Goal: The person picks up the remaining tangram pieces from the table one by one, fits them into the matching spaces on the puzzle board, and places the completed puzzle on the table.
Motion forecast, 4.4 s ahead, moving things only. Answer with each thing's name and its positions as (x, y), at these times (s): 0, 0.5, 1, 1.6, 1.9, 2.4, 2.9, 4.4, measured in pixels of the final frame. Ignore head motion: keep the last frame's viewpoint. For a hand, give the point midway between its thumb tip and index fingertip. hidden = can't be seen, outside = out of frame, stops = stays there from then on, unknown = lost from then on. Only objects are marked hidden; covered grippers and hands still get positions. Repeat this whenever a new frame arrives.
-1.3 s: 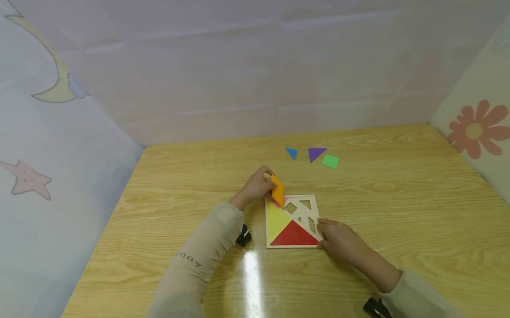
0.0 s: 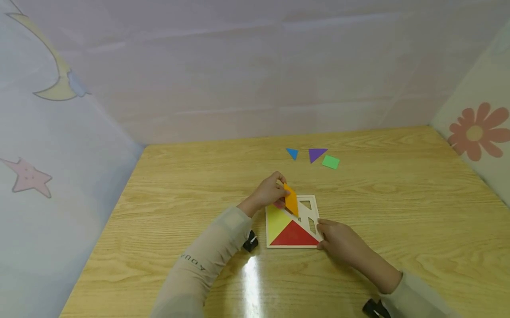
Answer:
orange parallelogram tangram piece: (291, 201) (293, 202) (294, 203) (297, 205) (299, 206) (302, 211) (305, 215) (309, 221)
left hand: (293, 189) (296, 191) (298, 192) (301, 193) (302, 194) (307, 200) (309, 205) (311, 213)

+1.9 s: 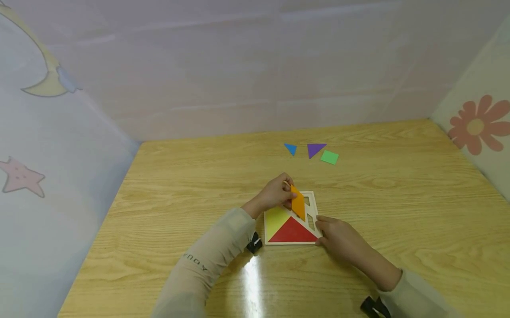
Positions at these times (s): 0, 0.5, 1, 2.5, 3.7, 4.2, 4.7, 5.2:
orange parallelogram tangram piece: (298, 203) (301, 208) (303, 212) (308, 218) (309, 221) (311, 222) stops
left hand: (301, 191) (306, 197) (308, 202) (309, 210) (310, 213) (314, 214) stops

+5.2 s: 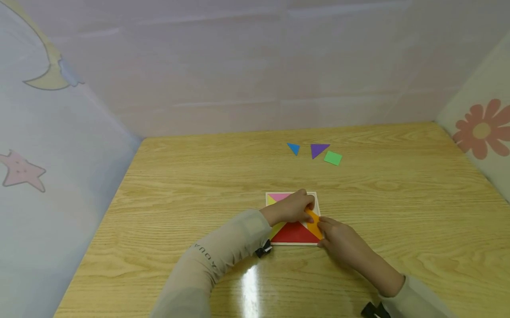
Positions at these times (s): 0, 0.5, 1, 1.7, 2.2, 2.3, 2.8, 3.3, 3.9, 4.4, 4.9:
left hand: (318, 218) (317, 220) (308, 217) (293, 220) (288, 219) stops
right hand: (324, 236) (324, 236) (324, 237) (325, 237) (324, 238) (324, 238) (325, 240) (325, 240) (328, 234) (334, 216) (337, 204)

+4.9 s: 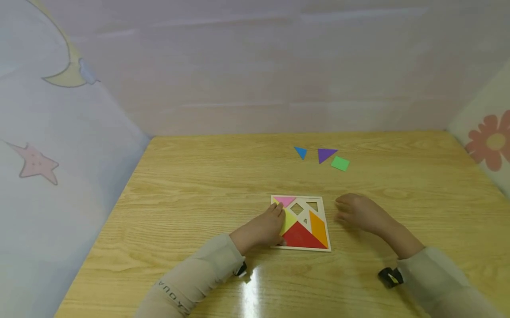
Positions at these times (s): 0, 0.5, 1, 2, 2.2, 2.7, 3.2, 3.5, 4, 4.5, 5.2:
right hand: (343, 209) (345, 198) (347, 192) (353, 181) (351, 175) (351, 170) (350, 170) (349, 169) (350, 168) (350, 167) (357, 167)

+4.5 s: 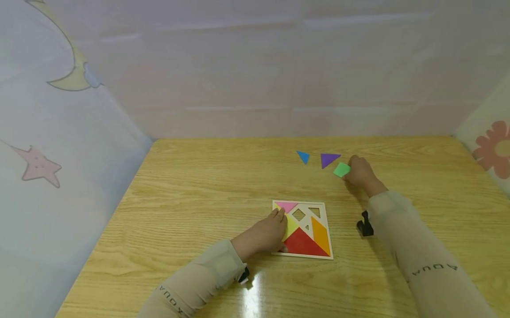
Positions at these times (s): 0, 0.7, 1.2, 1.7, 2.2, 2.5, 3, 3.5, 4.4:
green square tangram piece: (342, 170) (345, 173) (338, 175) (334, 177) (332, 180) (330, 183) (325, 188) (320, 193) (312, 201)
right hand: (353, 172) (360, 172) (354, 174) (350, 176) (347, 179) (345, 182) (340, 186) (334, 192) (326, 200)

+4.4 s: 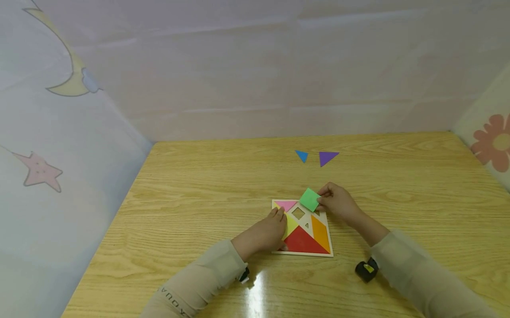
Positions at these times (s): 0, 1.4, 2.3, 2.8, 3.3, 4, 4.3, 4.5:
green square tangram piece: (311, 200) (302, 208) (298, 211) stops
right hand: (325, 198) (315, 206) (311, 209) (310, 210) stops

